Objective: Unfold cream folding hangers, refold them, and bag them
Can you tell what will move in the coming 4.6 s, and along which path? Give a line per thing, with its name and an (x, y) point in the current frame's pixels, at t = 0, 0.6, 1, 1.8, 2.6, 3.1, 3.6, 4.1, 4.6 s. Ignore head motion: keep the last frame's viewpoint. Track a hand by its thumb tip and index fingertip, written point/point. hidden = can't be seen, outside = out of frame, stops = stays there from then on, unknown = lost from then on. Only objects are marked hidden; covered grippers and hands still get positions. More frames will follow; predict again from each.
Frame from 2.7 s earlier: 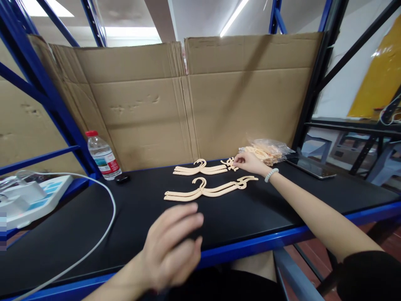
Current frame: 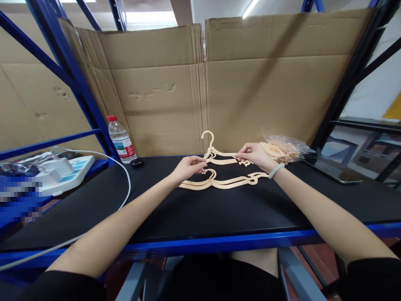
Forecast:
cream plastic hanger: (211, 151) (200, 154) (201, 154) (200, 153) (198, 151) (197, 150) (195, 150) stops
curved cream hanger extension piece: hidden hidden hidden (243, 157) (243, 152) (238, 147) (243, 149) (246, 154) (242, 158)
left hand: (208, 164)/(207, 163) (211, 160)/(210, 158) (210, 160)/(210, 159) (209, 159)/(208, 159) (206, 157)/(206, 157) (207, 155)/(205, 156) (205, 155)/(204, 154) (202, 155)/(202, 155) (202, 155)/(202, 154)
right hand: (235, 156)/(241, 156) (230, 165)/(235, 163) (243, 155)/(250, 161) (247, 160)/(249, 162) (247, 152)/(250, 148) (235, 154)/(238, 156) (232, 156)/(235, 157) (231, 153)/(231, 153) (231, 157)/(233, 151)

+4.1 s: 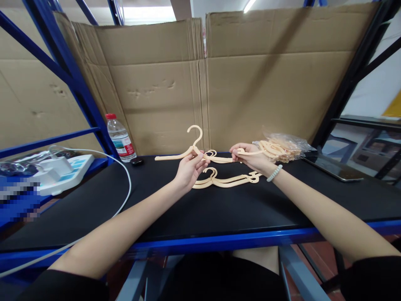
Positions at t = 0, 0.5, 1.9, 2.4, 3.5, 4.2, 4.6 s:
curved cream hanger extension piece: (247, 152) (243, 156) (248, 142) (239, 148) (238, 147) (242, 148) (244, 149)
left hand: (203, 154)/(203, 153) (202, 153)/(203, 152) (203, 156)/(204, 155) (205, 159)/(203, 158) (210, 158)/(207, 158) (208, 158)/(205, 161) (204, 155)/(203, 159)
right hand: (232, 151)/(232, 152) (232, 155)/(234, 149) (233, 148)/(235, 148) (232, 158)/(235, 159) (229, 163)/(235, 160) (231, 162)/(236, 159) (247, 146)/(246, 147)

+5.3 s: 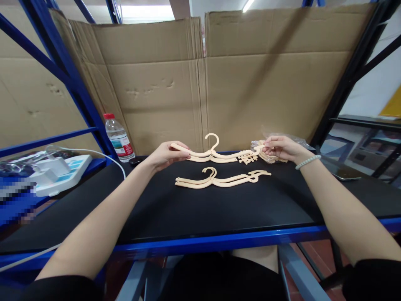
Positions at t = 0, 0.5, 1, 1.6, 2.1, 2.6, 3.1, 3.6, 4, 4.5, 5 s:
cream plastic hanger: (212, 153) (211, 179) (210, 180) (211, 181) (212, 181) (213, 180) stops
curved cream hanger extension piece: (259, 149) (258, 173) (258, 174) (258, 173) hidden hidden hidden (261, 173) (261, 173) hidden hidden
left hand: (190, 157)/(189, 153) (183, 187)/(182, 182) (182, 193)/(180, 187) (184, 190)/(183, 180) (202, 195)/(204, 182) (204, 191)/(204, 184) (203, 181)/(203, 174) (186, 166)/(188, 165) (185, 164)/(188, 164) (188, 164)/(192, 158) (189, 163)/(190, 164)
right hand: (264, 147)/(266, 146) (264, 171)/(264, 172) (266, 179)/(267, 178) (257, 170)/(257, 168) (234, 190)/(229, 178) (235, 189)/(229, 181) (234, 173)/(232, 171) (252, 148)/(251, 151) (252, 152)/(251, 153) (236, 161)/(230, 158) (235, 162)/(235, 164)

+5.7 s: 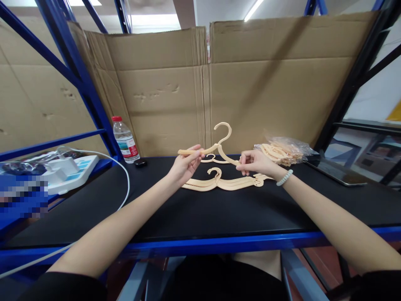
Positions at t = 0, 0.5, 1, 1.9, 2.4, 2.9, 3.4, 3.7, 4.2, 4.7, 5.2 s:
cream plastic hanger: (218, 147) (203, 152) (202, 152) (202, 152) (201, 152) (202, 152) (198, 155) (201, 161) stops
curved cream hanger extension piece: hidden hidden (253, 157) (253, 150) (244, 155) (243, 148) (238, 147) (252, 147) (246, 150) stops
left hand: (202, 154)/(200, 147) (213, 161)/(212, 158) (211, 159)/(210, 156) (210, 159)/(209, 155) (210, 158)/(209, 155) (210, 159)/(209, 156) (210, 159)/(208, 158) (214, 164)/(214, 161) (212, 163)/(211, 161) (214, 165)/(212, 163) (214, 166)/(212, 163)
right hand: (236, 170)/(245, 167) (242, 154)/(243, 158) (256, 157)/(254, 159) (257, 144)/(256, 144) (249, 144)/(248, 145) (242, 153)/(240, 152) (241, 156)/(240, 149) (237, 158)/(239, 159) (238, 159)/(241, 161) (235, 163)/(241, 162) (234, 164)/(240, 163)

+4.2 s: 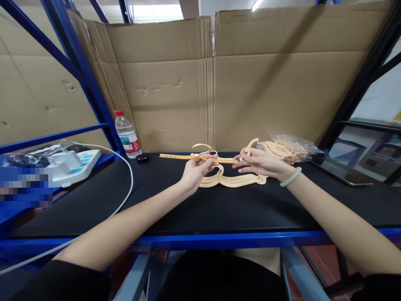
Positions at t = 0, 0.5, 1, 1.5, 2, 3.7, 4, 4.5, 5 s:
cream plastic hanger: (202, 157) (202, 159) (202, 159) (202, 158) (200, 157) (220, 164) (220, 177) stops
curved cream hanger extension piece: (250, 146) (249, 148) (248, 148) (248, 146) (250, 147) (265, 157) (265, 169) (265, 174) (266, 175)
left hand: (215, 159)/(213, 158) (216, 161)/(215, 159) (217, 162)/(215, 159) (216, 161)/(215, 159) (215, 161)/(214, 159) (196, 166)/(193, 162) (190, 183)/(189, 179) (190, 189)/(189, 184) (190, 187)/(191, 182)
right hand: (241, 156)/(245, 158) (238, 160)/(244, 159) (237, 161)/(243, 159) (233, 161)/(240, 159) (233, 159)/(239, 158) (262, 160)/(267, 160) (264, 169)/(265, 169) (268, 177)/(267, 177) (268, 177)/(267, 176)

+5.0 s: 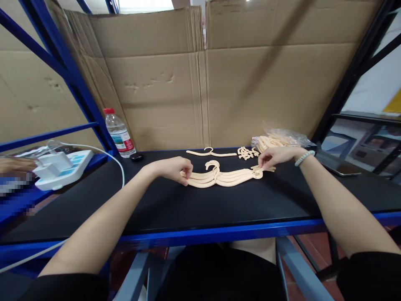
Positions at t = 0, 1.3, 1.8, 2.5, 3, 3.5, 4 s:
left hand: (185, 184)/(186, 179) (192, 179)/(192, 171) (207, 193)/(210, 174) (206, 183)/(208, 173) (205, 179)/(206, 169) (195, 158)/(190, 162) (191, 159)/(188, 161)
right hand: (263, 172)/(262, 170) (254, 147)/(255, 148) (236, 191)/(228, 174) (232, 184)/(227, 174) (230, 173)/(227, 165) (248, 139)/(248, 143) (255, 137)/(254, 139)

